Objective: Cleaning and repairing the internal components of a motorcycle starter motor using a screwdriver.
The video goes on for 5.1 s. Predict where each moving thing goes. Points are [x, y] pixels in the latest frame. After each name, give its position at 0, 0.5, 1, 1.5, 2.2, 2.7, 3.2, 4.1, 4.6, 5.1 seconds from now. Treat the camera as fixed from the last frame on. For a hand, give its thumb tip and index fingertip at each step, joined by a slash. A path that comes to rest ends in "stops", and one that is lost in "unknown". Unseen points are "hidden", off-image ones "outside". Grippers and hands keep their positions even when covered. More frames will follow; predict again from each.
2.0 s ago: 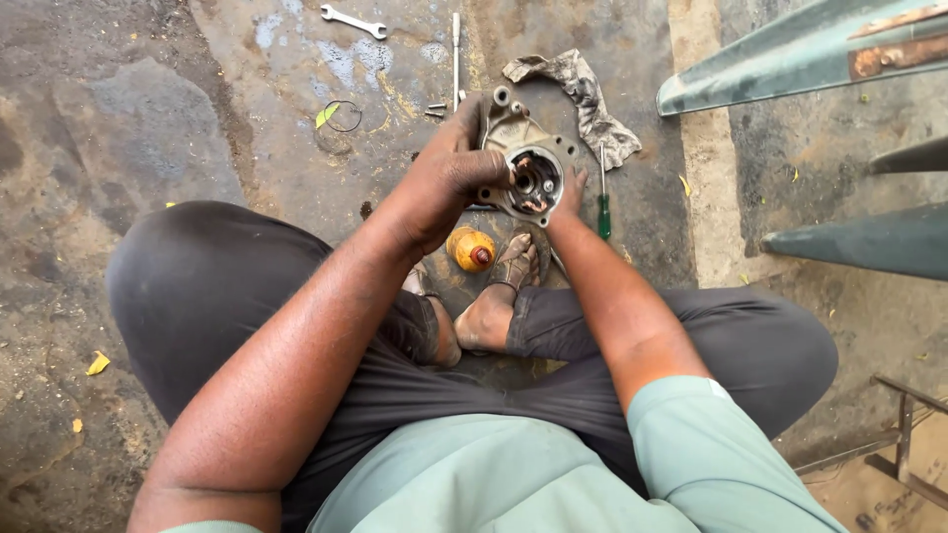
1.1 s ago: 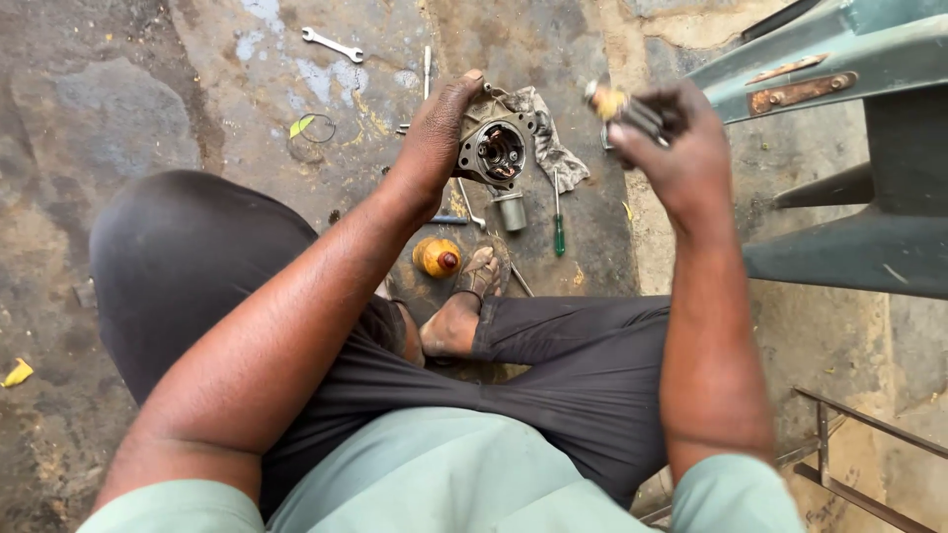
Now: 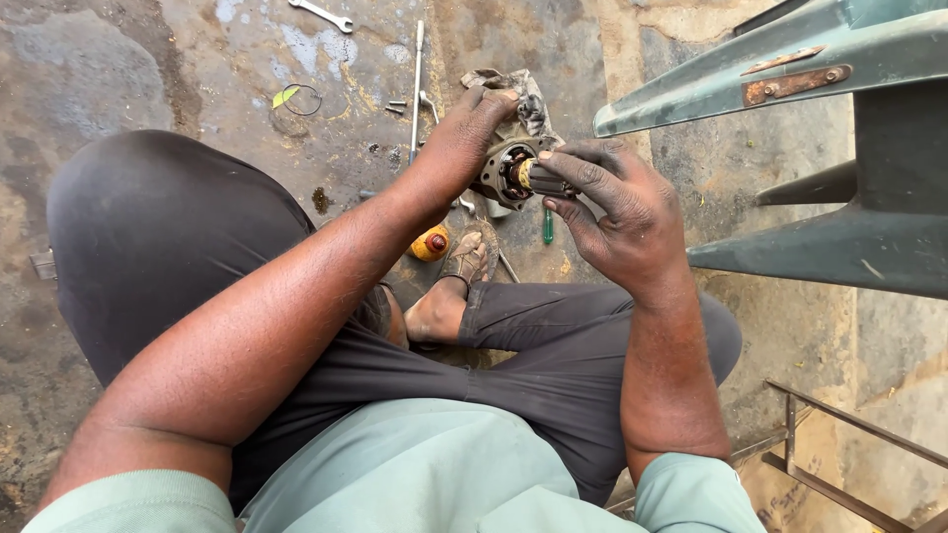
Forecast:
cast metal starter motor housing: [508, 166] [511, 163] [505, 164] [504, 168] [507, 172] [507, 170] [507, 176] [510, 183] stops
ribbed motor armature: [545, 178] [544, 174] [544, 174] [546, 175] [550, 183] [559, 180] [564, 188] [555, 192] [553, 187] [561, 196]
left hand: [506, 99]/[517, 104] [509, 93]/[511, 99] [511, 88]/[518, 99] [512, 88]/[519, 101] [520, 94]/[521, 104] [519, 95]/[524, 115] [519, 99]/[521, 119] [526, 103]/[533, 124] stops
right hand: [543, 206]/[546, 154] [529, 202]/[553, 135] [535, 197]/[564, 150] [545, 205]/[579, 151] [550, 220]/[586, 142] [565, 199]/[617, 114] [568, 207]/[596, 129] [574, 217]/[596, 149] [565, 227]/[596, 150] [574, 214]/[608, 138]

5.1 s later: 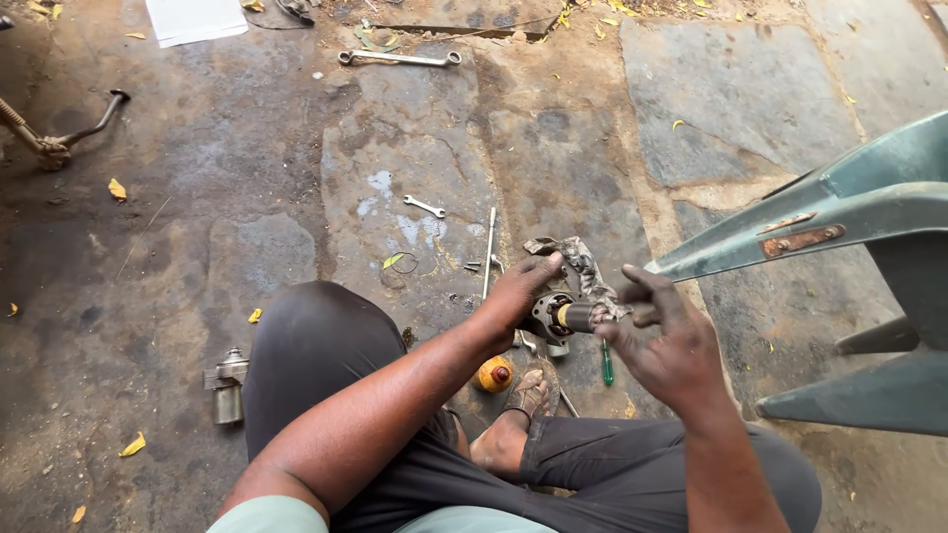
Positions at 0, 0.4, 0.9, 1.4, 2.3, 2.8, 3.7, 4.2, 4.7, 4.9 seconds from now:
cast metal starter motor housing: [548, 314] [548, 294] [580, 263] [562, 263] [544, 267] [537, 268] [540, 266] [541, 257] [530, 263] [524, 263]
ribbed motor armature: [582, 317] [578, 307] [605, 297] [590, 313] [573, 296] [567, 285] [573, 277] [594, 272] [581, 293] [567, 291]
left hand: [556, 253]/[566, 268] [558, 271]/[542, 259] [583, 280]/[536, 189] [579, 288]/[564, 219] [536, 242]/[548, 248] [531, 233]/[554, 257] [532, 232]/[551, 260] [512, 231]/[551, 250] [503, 243]/[515, 241] [496, 242]/[510, 237]
right hand: [595, 331]/[612, 273] [583, 331]/[581, 286] [589, 311]/[588, 278] [606, 306]/[576, 284] [566, 315]/[589, 283] [579, 301]/[610, 262] [580, 304]/[587, 267] [601, 302]/[601, 270] [580, 314]/[610, 278] [568, 316]/[596, 291]

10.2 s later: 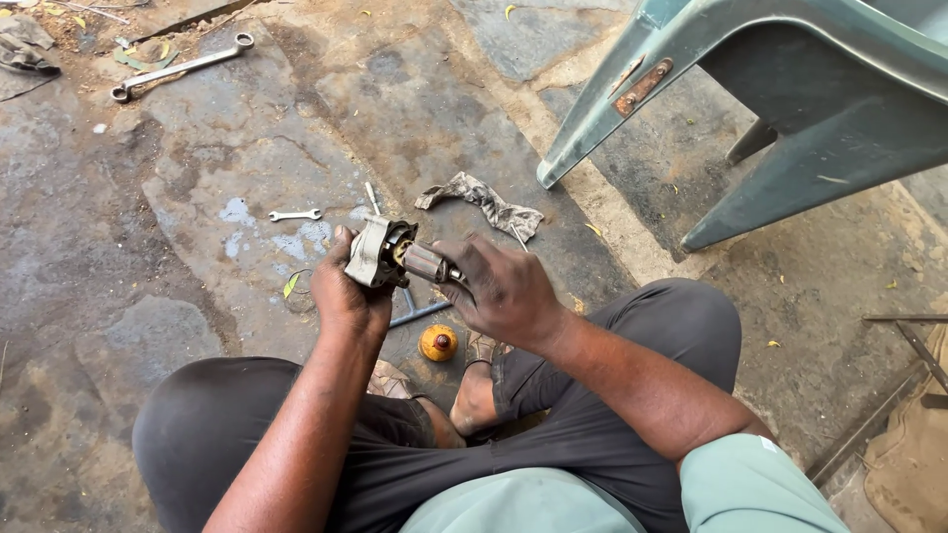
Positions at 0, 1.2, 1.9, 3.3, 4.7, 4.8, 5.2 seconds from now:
cast metal starter motor housing: [379, 252] [380, 251] [378, 252] [416, 240] [358, 244] [359, 245] [377, 241]
ribbed motor armature: [424, 264] [422, 262] [415, 260] [437, 240] [356, 216] [357, 217] [372, 215]
cylindrical metal motor casing: hidden hidden hidden [445, 284] [463, 258] [463, 257] [457, 206]
left hand: [337, 230]/[357, 226] [339, 232]/[356, 231] [338, 233]/[355, 232] [391, 223]/[413, 215] [320, 217]/[343, 217] [321, 217]/[344, 218] [341, 207]/[374, 214]
right hand: [437, 293]/[449, 245] [433, 291]/[457, 249] [429, 286]/[450, 250] [431, 268]/[439, 219] [474, 276]/[470, 258] [472, 273]/[467, 257] [458, 197]/[468, 177]

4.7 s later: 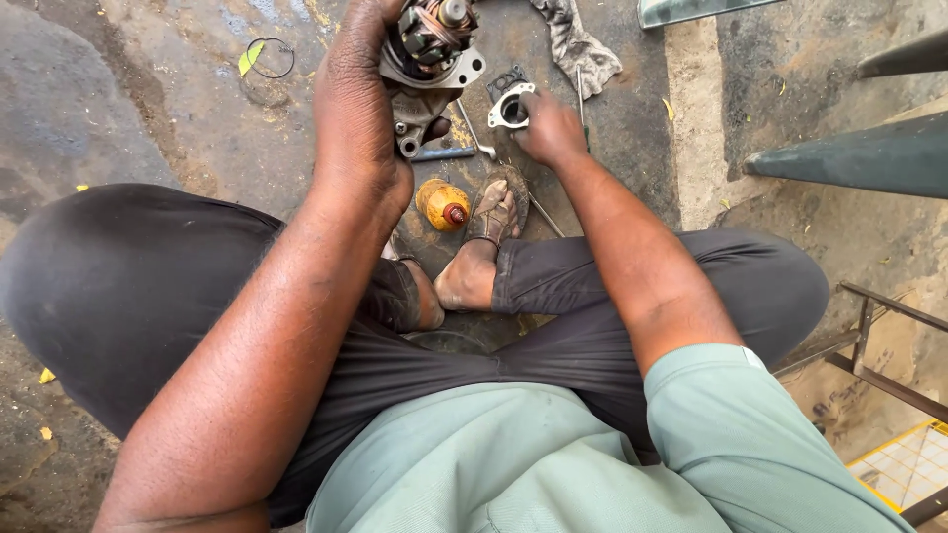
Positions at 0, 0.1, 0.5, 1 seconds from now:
cast metal starter motor housing: [427, 81] [428, 82] [464, 93] [473, 133]
ribbed motor armature: [438, 27] [440, 29] [473, 42] [485, 80]
cylindrical metal motor casing: [512, 108] [513, 107] [553, 42] [700, 120]
left hand: [381, 8]/[410, 13] [383, 8]/[412, 18] [433, 11]/[468, 36] [463, 53]/[494, 84]
right hand: [517, 139]/[520, 113] [516, 134]/[518, 110] [564, 30]/outside [666, 147]/[724, 56]

